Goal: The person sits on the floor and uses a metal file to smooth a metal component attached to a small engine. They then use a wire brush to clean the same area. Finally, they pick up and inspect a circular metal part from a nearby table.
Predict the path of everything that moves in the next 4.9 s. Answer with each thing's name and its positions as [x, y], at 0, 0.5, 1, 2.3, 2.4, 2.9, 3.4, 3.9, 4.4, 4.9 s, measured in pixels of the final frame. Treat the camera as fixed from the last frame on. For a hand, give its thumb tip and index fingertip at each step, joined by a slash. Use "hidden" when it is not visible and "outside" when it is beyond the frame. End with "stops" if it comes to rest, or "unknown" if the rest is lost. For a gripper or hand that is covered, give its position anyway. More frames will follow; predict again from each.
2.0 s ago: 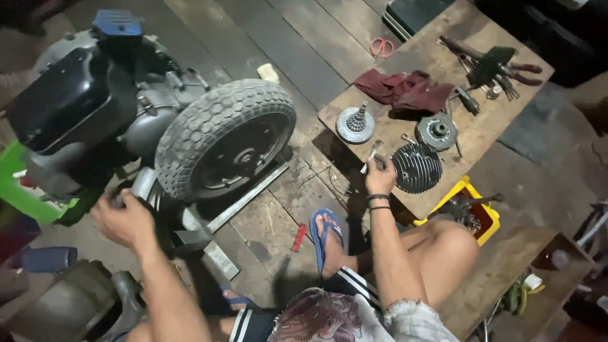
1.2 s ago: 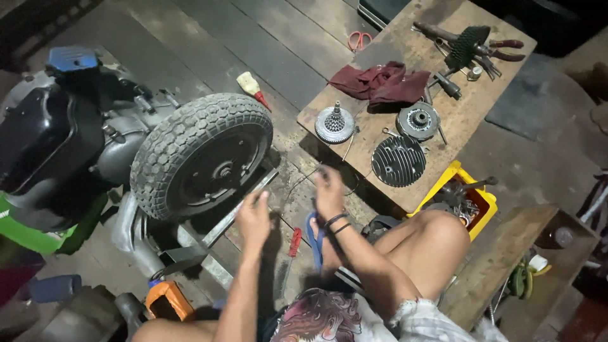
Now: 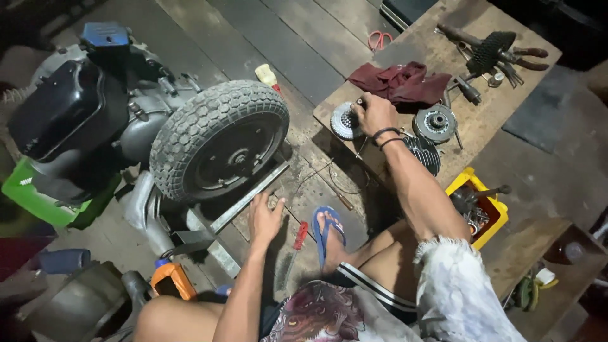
stepped metal gear cluster: [350, 118] [453, 119] [498, 224] [497, 228] [498, 229] [509, 226] [502, 225] stops
round metal clutch assembly: [435, 123] [435, 123] [435, 123] [435, 123] [435, 123] [435, 123] [435, 123] [437, 120] [514, 160] [424, 181]
left hand: [284, 201]/[274, 192] [346, 181]/[343, 164] [376, 190]/[378, 176] [370, 205]/[370, 192] [370, 205]/[370, 192] [368, 220]/[357, 202] [371, 210]/[368, 194] [338, 204]/[333, 191] [337, 186]/[329, 175] [398, 193]/[391, 155]
right hand: [357, 107]/[362, 103] [503, 110]/[503, 106] [523, 225]/[537, 225] [519, 231]/[524, 232] [518, 232]/[528, 231] [512, 234]/[519, 236] [464, 152]/[487, 145] [428, 124]/[463, 89] [579, 175]/[544, 147] [489, 172]/[457, 140]

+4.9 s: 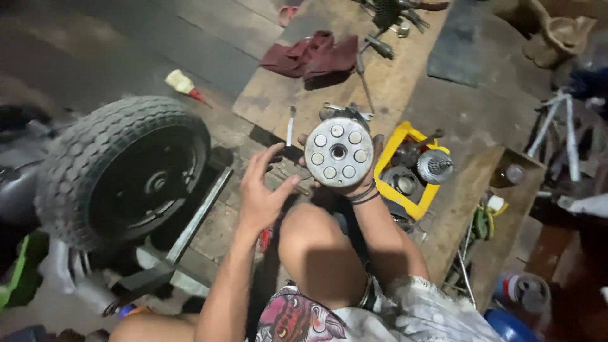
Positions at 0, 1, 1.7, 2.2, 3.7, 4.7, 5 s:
round metal clutch assembly: [339, 152] [283, 162] [242, 186] [232, 199] [168, 226] [219, 196] [319, 169]
left hand: [300, 177]/[281, 143] [295, 200]/[243, 135] [304, 201]/[236, 139] [306, 202]/[241, 148] [258, 237]/[208, 161] [258, 172]/[209, 156] [291, 149]/[312, 145]
right hand: [375, 128]/[344, 105] [314, 154]/[272, 129] [288, 138]/[261, 124] [271, 158]/[252, 148] [285, 158]/[275, 136] [224, 210]/[237, 126] [351, 163]/[346, 99]

